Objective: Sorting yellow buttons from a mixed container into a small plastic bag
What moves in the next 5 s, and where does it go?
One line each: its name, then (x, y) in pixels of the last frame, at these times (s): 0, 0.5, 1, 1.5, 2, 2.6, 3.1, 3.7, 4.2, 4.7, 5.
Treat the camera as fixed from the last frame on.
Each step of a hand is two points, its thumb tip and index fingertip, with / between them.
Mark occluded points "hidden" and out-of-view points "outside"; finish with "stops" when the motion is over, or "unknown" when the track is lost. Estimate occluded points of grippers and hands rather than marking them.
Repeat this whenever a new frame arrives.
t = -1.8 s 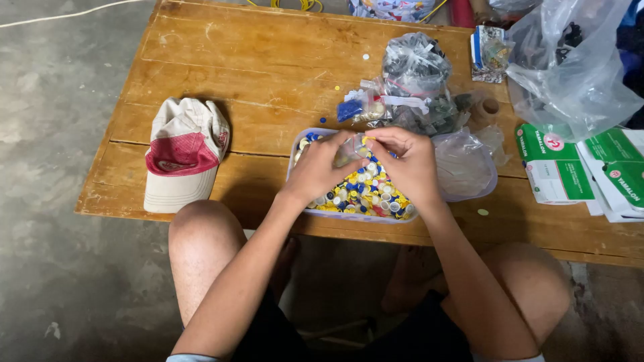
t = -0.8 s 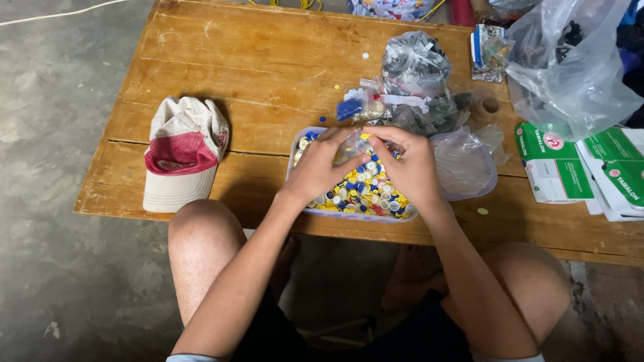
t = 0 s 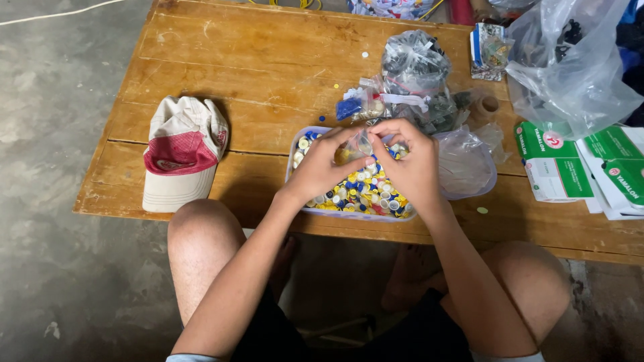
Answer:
small clear zip bag: (353, 148) (334, 126) (325, 138) (319, 127) (323, 130) (335, 133) (346, 147) (351, 155) (338, 129) (319, 134) (321, 136)
left hand: (370, 160)/(368, 128) (336, 111)/(336, 98) (345, 126)/(329, 119) (330, 112)/(324, 113) (337, 117)/(331, 116) (354, 130)/(341, 124) (358, 155)/(353, 145) (364, 170)/(362, 151) (349, 127)/(343, 111) (313, 108)/(330, 118) (319, 104)/(327, 117)
right hand: (372, 135)/(373, 130) (368, 169)/(373, 153) (341, 175)/(337, 154) (345, 185)/(338, 177) (322, 194)/(327, 182) (336, 172)/(335, 167) (379, 131)/(370, 120) (369, 154)/(357, 142) (368, 183)/(360, 184) (371, 175)/(370, 167) (357, 189)/(352, 172)

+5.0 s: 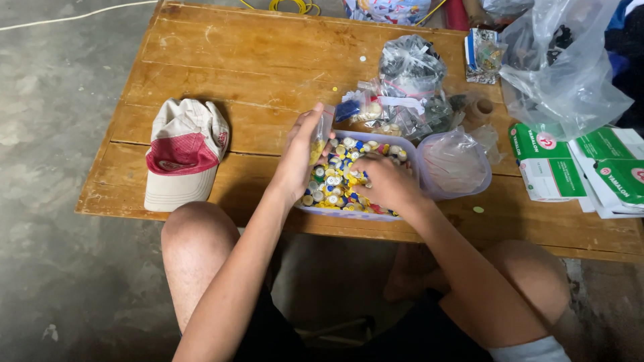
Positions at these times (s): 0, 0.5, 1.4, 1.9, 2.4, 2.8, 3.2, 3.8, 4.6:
small clear zip bag: (321, 135) (328, 137) (329, 138) (329, 138) (333, 138) (341, 142) (339, 145) (336, 145) (335, 142)
left hand: (319, 103)/(327, 117) (330, 110)/(336, 118) (352, 141)/(341, 126) (352, 142)/(341, 125) (355, 146)/(344, 125) (358, 152)/(353, 125) (355, 158)/(347, 131) (354, 155)/(343, 135) (357, 147)/(347, 133)
right hand: (356, 187)/(351, 171) (356, 191)/(349, 183) (358, 155)/(356, 148) (359, 145)/(356, 138) (355, 147)/(354, 140) (360, 139)/(360, 135) (355, 142)/(355, 141) (355, 141)/(354, 139) (358, 136)/(359, 133)

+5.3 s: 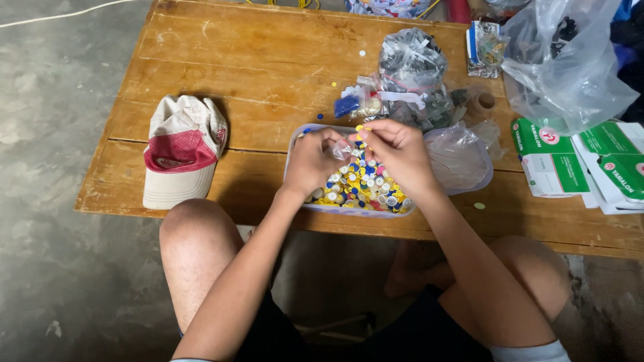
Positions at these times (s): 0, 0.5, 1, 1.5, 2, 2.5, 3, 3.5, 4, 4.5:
small clear zip bag: (341, 150) (340, 157) (346, 161) (349, 158) (347, 153) (309, 134) (318, 139) (316, 132) (323, 131) (329, 135)
left hand: (354, 160)/(350, 145) (352, 171)/(352, 155) (360, 175)/(355, 162) (368, 172)/(361, 156) (365, 165)/(358, 152) (319, 108)/(322, 121) (320, 108)/(315, 117) (334, 109)/(315, 115) (347, 131)/(331, 124) (350, 138)/(336, 128)
right hand: (359, 133)/(357, 127) (357, 156)/(347, 150) (358, 156)/(351, 150) (367, 134)/(354, 124) (361, 146)/(356, 128) (377, 178)/(383, 164) (356, 156)/(341, 146) (358, 181)/(354, 173) (358, 171)/(357, 168) (363, 165)/(357, 158)

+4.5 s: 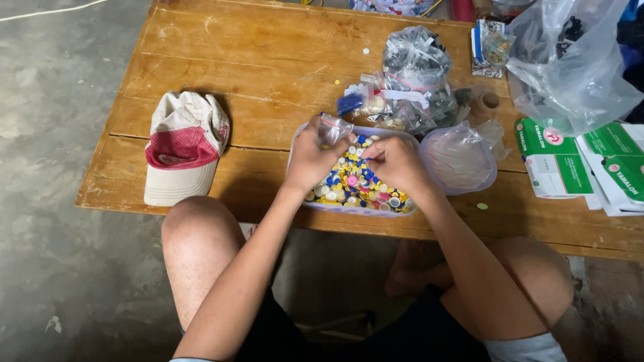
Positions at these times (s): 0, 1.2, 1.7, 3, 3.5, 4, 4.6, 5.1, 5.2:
small clear zip bag: (333, 132) (339, 136) (340, 137) (344, 139) (344, 140) (344, 135) (347, 146) stops
left hand: (355, 135)/(340, 126) (357, 145)/(340, 131) (357, 147)/(342, 133) (366, 153)/(363, 138) (359, 147)/(363, 140) (366, 142)/(364, 135) (372, 158)/(357, 157) (368, 159)/(355, 151) (366, 161)/(356, 153)
right hand: (367, 163)/(360, 156) (395, 193)/(387, 183) (390, 187)/(388, 182) (364, 139)/(365, 135) (361, 141)/(361, 139) (370, 138)/(367, 135) (358, 142)/(358, 134) (354, 144)/(350, 140) (355, 143)/(352, 140)

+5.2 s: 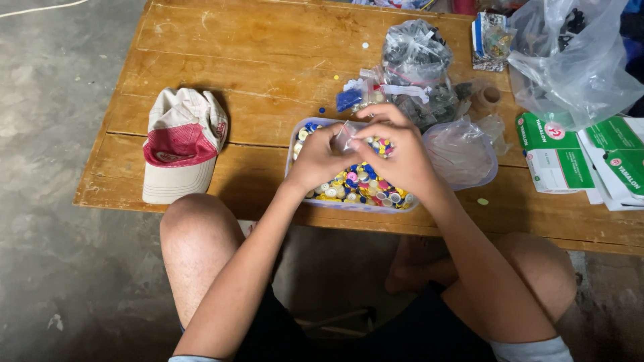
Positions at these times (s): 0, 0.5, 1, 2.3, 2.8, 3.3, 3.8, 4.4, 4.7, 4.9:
small clear zip bag: (347, 139) (338, 109) (314, 98) (320, 107) (325, 110) (331, 122) (339, 125) stops
left hand: (365, 157)/(355, 149) (348, 119)/(337, 126) (334, 114)/(324, 105) (340, 118)/(333, 117) (340, 118)/(334, 119) (352, 136)/(339, 133) (357, 139)/(351, 134) (360, 138)/(347, 126) stops
right hand: (354, 139)/(351, 136) (350, 153)/(349, 138) (359, 186)/(347, 178) (365, 163)/(362, 160) (348, 177)/(349, 165) (352, 154)/(351, 146) (359, 139)/(358, 132) (359, 138)/(356, 131) stops

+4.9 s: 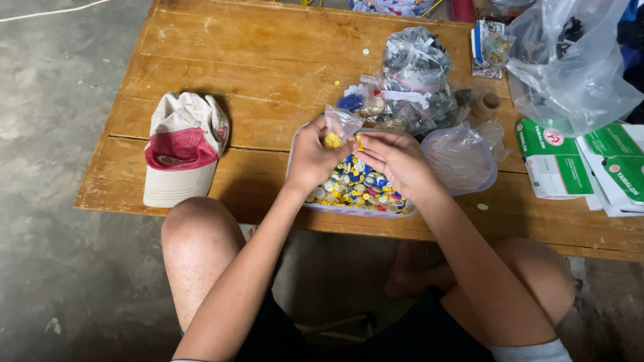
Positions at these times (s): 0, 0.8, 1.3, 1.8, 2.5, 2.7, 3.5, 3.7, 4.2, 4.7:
small clear zip bag: (339, 128) (351, 137) (353, 140) (348, 132) (350, 133) (334, 120) (355, 155) (356, 156) (359, 159) (360, 161)
small handful of yellow buttons: (359, 143) (371, 152) (369, 153) (366, 153) (366, 158) (369, 154) (381, 147) (390, 146) (385, 150) (380, 156)
left hand: (358, 142)/(349, 132) (354, 152)/(351, 137) (346, 157)/(349, 140) (349, 147)/(350, 131) (356, 148)/(356, 131) (348, 129)/(348, 118) (364, 170)/(359, 154) (363, 172)/(357, 155) (368, 171)/(357, 160) (369, 173)/(361, 159)
right hand: (359, 139)/(355, 132) (371, 139)/(363, 140) (370, 140)/(358, 140) (365, 141)/(356, 142) (364, 145)/(356, 146) (367, 141)/(355, 140) (381, 140)/(368, 132) (381, 151)/(372, 134) (378, 156)/(370, 133) (390, 153)/(373, 133)

